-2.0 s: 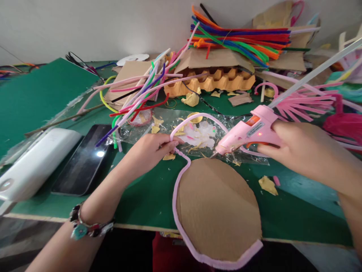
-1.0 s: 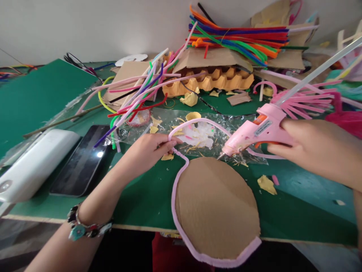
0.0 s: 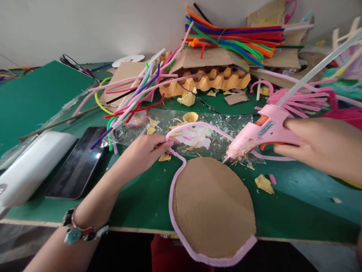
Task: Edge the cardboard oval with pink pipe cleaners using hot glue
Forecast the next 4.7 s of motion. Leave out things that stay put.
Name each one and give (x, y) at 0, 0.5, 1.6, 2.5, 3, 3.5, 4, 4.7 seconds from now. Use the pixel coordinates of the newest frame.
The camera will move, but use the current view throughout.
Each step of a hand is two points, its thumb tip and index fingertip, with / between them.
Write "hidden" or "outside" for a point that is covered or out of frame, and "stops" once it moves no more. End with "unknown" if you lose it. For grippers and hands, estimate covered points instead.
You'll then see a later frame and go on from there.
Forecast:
pink hot glue gun: (262, 131) (268, 132) (277, 141) hidden hidden hidden hidden hidden
long pink pipe cleaner strand: (178, 129) (178, 130) (179, 132) (180, 130) (209, 150) (207, 152) (177, 136) (189, 128)
left hand: (173, 142)/(177, 144) (174, 142)/(178, 144) (174, 142)/(177, 145) (173, 142)/(177, 147) (188, 170)/(183, 176) (180, 175)/(178, 176) (153, 163)/(157, 173) (154, 159)/(158, 169)

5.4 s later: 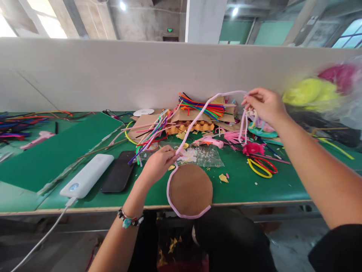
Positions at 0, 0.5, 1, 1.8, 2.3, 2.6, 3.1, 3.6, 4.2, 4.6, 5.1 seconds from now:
brown cardboard oval: (191, 190) (186, 183) (186, 188) (168, 179) (170, 180) (171, 183) (173, 184) (175, 193) (178, 202) (176, 189) (180, 156)
long pink pipe cleaner strand: (191, 126) (193, 118) (200, 120) (190, 127) (184, 123) (188, 177) (192, 180) (189, 161) (182, 160) (185, 158) (177, 157)
left hand: (178, 155)/(179, 161) (179, 147)/(180, 153) (180, 152)/(185, 154) (158, 144)/(164, 144) (161, 146)/(165, 148) (164, 147)/(169, 148) (163, 153)/(168, 152) (171, 157)/(174, 159) (176, 189)/(174, 173) (172, 174)/(170, 167) (171, 160)/(170, 160)
right hand: (247, 99)/(248, 98) (260, 81)/(265, 77) (241, 50)/(244, 51) (274, 91)/(271, 92) unknown

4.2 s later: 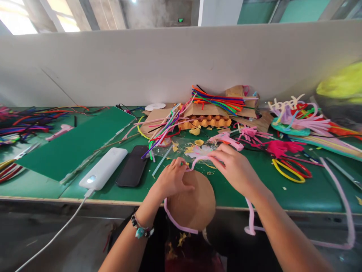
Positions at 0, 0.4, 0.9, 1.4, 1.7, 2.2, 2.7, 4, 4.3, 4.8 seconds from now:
brown cardboard oval: (192, 201) (191, 188) (198, 154) (195, 166) (194, 166) (197, 168) (200, 169) stops
long pink pipe cleaner strand: (199, 158) (205, 157) (199, 155) (193, 171) (195, 170) (199, 168) (202, 168) (205, 166) stops
left hand: (192, 189)/(189, 171) (189, 173)/(186, 165) (191, 158)/(190, 158) (190, 172)/(197, 162) (191, 173)/(202, 164) (193, 174)/(203, 163) (196, 175)/(205, 164) (196, 175)/(206, 168) stops
right hand: (210, 157)/(206, 159) (236, 158)/(229, 156) (218, 169)/(219, 153) (203, 178)/(201, 174) (205, 177)/(201, 173) (209, 169)/(205, 169) (210, 166)/(208, 169) (214, 165)/(215, 167) stops

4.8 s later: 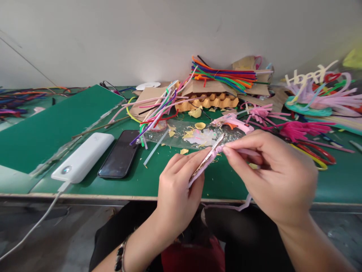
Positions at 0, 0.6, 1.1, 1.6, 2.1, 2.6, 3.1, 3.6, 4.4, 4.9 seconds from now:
brown cardboard oval: (206, 157) (206, 158) (206, 159) (206, 160) (206, 159) (206, 160) (202, 162) (203, 163) (202, 170) (195, 166)
long pink pipe cleaner strand: (214, 153) (215, 153) (215, 153) (216, 153) (216, 152) (214, 153) (212, 152) (207, 145) (200, 158) (200, 151)
left hand: (201, 165)/(216, 155) (200, 166)/(218, 155) (200, 167)/(216, 157) (200, 166)/(214, 159) (200, 166)/(214, 159) (199, 166)/(213, 160) (199, 166)/(213, 159) (197, 161)/(198, 147) (191, 160)/(195, 160) (180, 155)/(183, 157)
right hand: (227, 149)/(229, 154) (228, 149)/(230, 154) (229, 147)/(234, 148) (231, 144)/(235, 145) (233, 143)/(235, 146) (230, 142)/(233, 140) (230, 142)/(225, 141) (228, 143)/(226, 147) (223, 155)/(221, 161) (224, 153)/(225, 153)

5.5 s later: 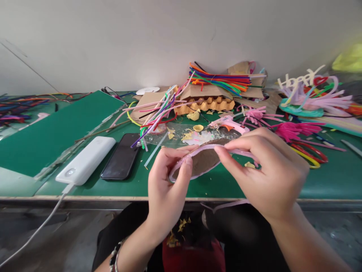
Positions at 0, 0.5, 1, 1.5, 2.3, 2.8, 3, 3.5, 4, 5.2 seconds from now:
brown cardboard oval: (201, 160) (203, 163) (207, 163) (205, 163) (203, 168) (203, 169) (201, 167) (201, 165) (203, 167) (197, 162)
long pink pipe cleaner strand: (204, 148) (205, 152) (208, 153) (204, 155) (199, 158) (198, 159) (199, 159) (203, 156) (201, 158) (194, 157)
left hand: (189, 158)/(191, 159) (193, 167)/(195, 168) (196, 168)/(200, 168) (192, 167)/(196, 162) (190, 159)/(192, 155) (189, 160)/(193, 161) (189, 161)/(190, 162) (186, 164)/(188, 168) (192, 160)/(196, 161) (181, 158)/(181, 132)
right hand: (223, 147)/(224, 157) (221, 147)/(229, 159) (221, 146)/(227, 156) (220, 146)/(214, 145) (209, 157)/(207, 161) (208, 158)/(206, 160) (210, 157)/(204, 149) (211, 153)/(209, 147) (209, 154)/(209, 154) (211, 160)/(209, 166)

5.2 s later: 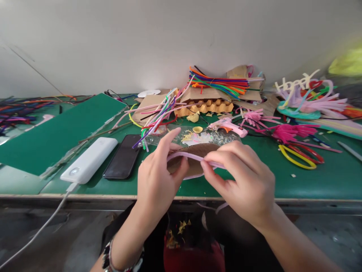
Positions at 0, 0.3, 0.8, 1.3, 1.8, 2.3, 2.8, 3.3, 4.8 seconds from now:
pink hot glue gun: (226, 124) (226, 124) (226, 124) (226, 124) (231, 123) (258, 100) hidden hidden hidden
long pink pipe cleaner strand: (192, 156) (190, 166) (204, 167) (204, 166) (206, 162) (200, 155) (204, 152) (205, 152) (201, 152)
left hand: (180, 157)/(180, 132) (184, 157)/(180, 128) (184, 159)/(183, 130) (184, 154)/(171, 126) (184, 152)/(173, 126) (177, 149)/(166, 128) (178, 150)/(165, 127) (179, 151)/(166, 126) (175, 148)/(163, 126)
right hand: (208, 159)/(206, 165) (200, 172)/(198, 172) (209, 151)/(205, 153) (245, 127)/(242, 124) (221, 132)/(230, 129) (240, 120)/(253, 111) (225, 131)/(239, 111) (226, 133)/(234, 111) (233, 129)/(239, 106)

